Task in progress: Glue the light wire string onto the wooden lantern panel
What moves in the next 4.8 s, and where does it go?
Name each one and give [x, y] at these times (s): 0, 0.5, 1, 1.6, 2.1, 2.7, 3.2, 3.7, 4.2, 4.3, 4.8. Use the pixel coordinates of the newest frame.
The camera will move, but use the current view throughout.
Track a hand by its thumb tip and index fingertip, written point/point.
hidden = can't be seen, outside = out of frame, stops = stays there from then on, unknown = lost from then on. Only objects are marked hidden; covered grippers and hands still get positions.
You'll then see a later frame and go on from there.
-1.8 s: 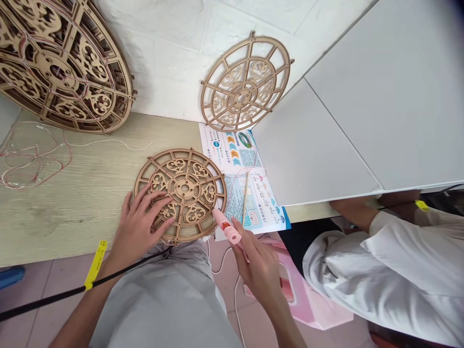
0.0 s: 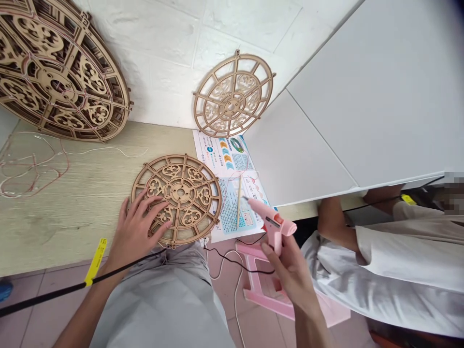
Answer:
pink hot glue gun: [273, 221] [254, 194] [257, 201] stops
thin wooden stick: [239, 201] [239, 201] [235, 200] [235, 251] [165, 269] [174, 236] [173, 237] [167, 243] [177, 217] [175, 216] [172, 216]
left hand: [168, 222]/[167, 204] [167, 222]/[166, 205] [167, 221]/[167, 204] [167, 221]/[169, 204] [155, 250]/[160, 242] [162, 243]/[162, 241] [159, 240]/[162, 234] [160, 235]/[171, 228] [163, 227]/[167, 218] [168, 228]/[168, 223] [170, 225]/[168, 230]
right hand: [267, 238]/[274, 211] [261, 212]/[257, 198] [236, 215]/[238, 220] [208, 247]/[202, 256] [173, 252]/[167, 246] [169, 253]/[168, 241] [165, 252]/[162, 256] [178, 255]/[173, 259] [181, 227]/[184, 239] [180, 228]/[184, 240] [179, 228]/[178, 234]

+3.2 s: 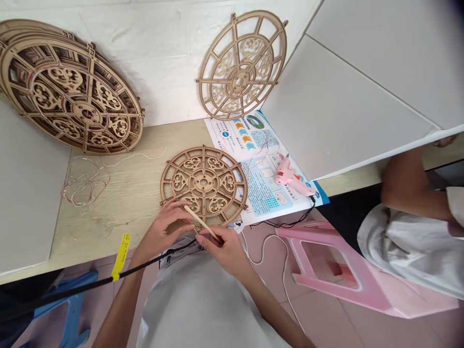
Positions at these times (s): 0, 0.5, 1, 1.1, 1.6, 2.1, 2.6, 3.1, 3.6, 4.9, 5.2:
thin wooden stick: [202, 223] [197, 229] [202, 204] [200, 204] [198, 205] [199, 204] [196, 206] [199, 202] [209, 200] [245, 216] [244, 213]
left hand: [190, 227]/[192, 222] [191, 223]/[199, 216] [192, 216]/[194, 208] [196, 216]/[196, 212] [198, 213]/[197, 218] [198, 214]/[196, 218] [197, 214]/[194, 218] [197, 217]/[192, 217] [200, 215]/[193, 217] stops
right hand: [198, 237]/[196, 241] [210, 238]/[207, 243] [208, 214]/[214, 224] [207, 215]/[214, 226] [206, 215]/[207, 221] [206, 215]/[210, 222] [204, 214]/[212, 222] [210, 214]/[218, 222] [217, 210]/[213, 209] [236, 212]/[233, 226] [236, 208]/[233, 223]

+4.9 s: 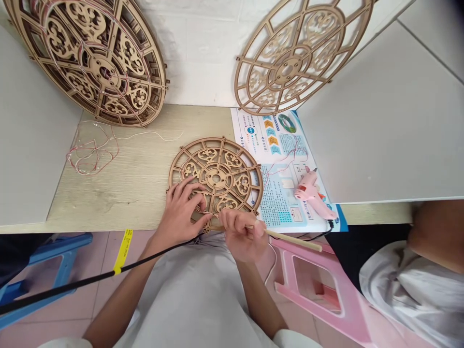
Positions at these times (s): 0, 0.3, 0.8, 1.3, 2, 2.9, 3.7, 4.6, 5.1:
thin wooden stick: [272, 234] [273, 231] [269, 232] [271, 237] [274, 239] [258, 210] [251, 256] [284, 229] [279, 224]
right hand: [257, 224]/[244, 234] [258, 219]/[245, 231] [254, 221]/[242, 232] [257, 224]/[243, 235] [263, 228]/[247, 239] [247, 201]/[239, 223] [231, 240]/[231, 243] [274, 214]/[254, 231] [267, 211]/[251, 229]

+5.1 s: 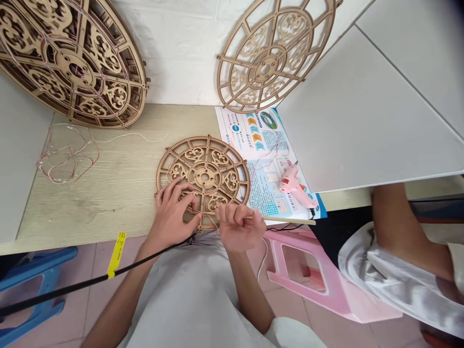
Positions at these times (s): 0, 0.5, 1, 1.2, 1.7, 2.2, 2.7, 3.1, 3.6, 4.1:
thin wooden stick: [266, 218] [263, 227] [202, 222] [274, 207] [228, 237] [226, 242] [216, 247] [243, 237] [247, 229] [251, 221]
left hand: [199, 213]/[193, 212] [199, 214]/[194, 212] [195, 214]/[194, 210] [198, 215]/[193, 213] [193, 212]/[186, 210] [193, 211]/[184, 208] [189, 211]/[179, 207] [189, 212]/[179, 207] [189, 212]/[186, 206] [227, 234]/[226, 224]
right hand: [255, 207]/[241, 226] [244, 215]/[237, 230] [195, 209]/[205, 229] [255, 198]/[252, 221] [222, 237]/[220, 237] [220, 247]/[216, 243] [223, 250]/[212, 247] [235, 241]/[234, 250] [239, 237]/[238, 244] [240, 230]/[241, 241]

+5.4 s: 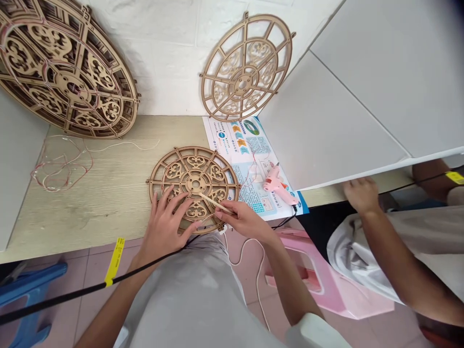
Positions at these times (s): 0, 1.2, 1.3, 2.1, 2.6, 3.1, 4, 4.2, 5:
thin wooden stick: [216, 204] [207, 208] [207, 207] [212, 204] [208, 208] [286, 218] [255, 213] [256, 225] [231, 211]
left hand: [197, 223]/[194, 201] [199, 226]/[192, 202] [198, 226]/[193, 201] [197, 225]/[193, 200] [188, 223]/[188, 195] [204, 213]/[202, 200] stops
right hand: [214, 211]/[221, 219] [215, 212]/[221, 215] [215, 212]/[220, 215] [217, 211]/[221, 213] [210, 212]/[216, 215] [263, 210]/[255, 225] [239, 205]/[236, 223] [239, 212]/[236, 229] [215, 198]/[221, 218]

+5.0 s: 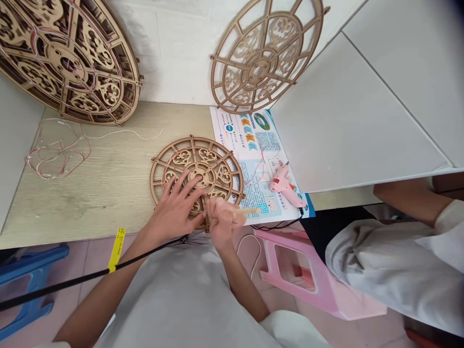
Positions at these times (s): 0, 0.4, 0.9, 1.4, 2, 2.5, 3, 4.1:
thin wooden stick: [236, 212] [259, 194] [259, 189] [261, 201] [256, 209] [254, 214] [242, 198] [250, 196]
right hand: [219, 197]/[224, 218] [254, 184]/[250, 206] [252, 180]/[248, 203] [248, 192]/[242, 215] [238, 201]/[235, 221] [237, 204]/[236, 224] [224, 191]/[229, 213] [233, 188]/[236, 211]

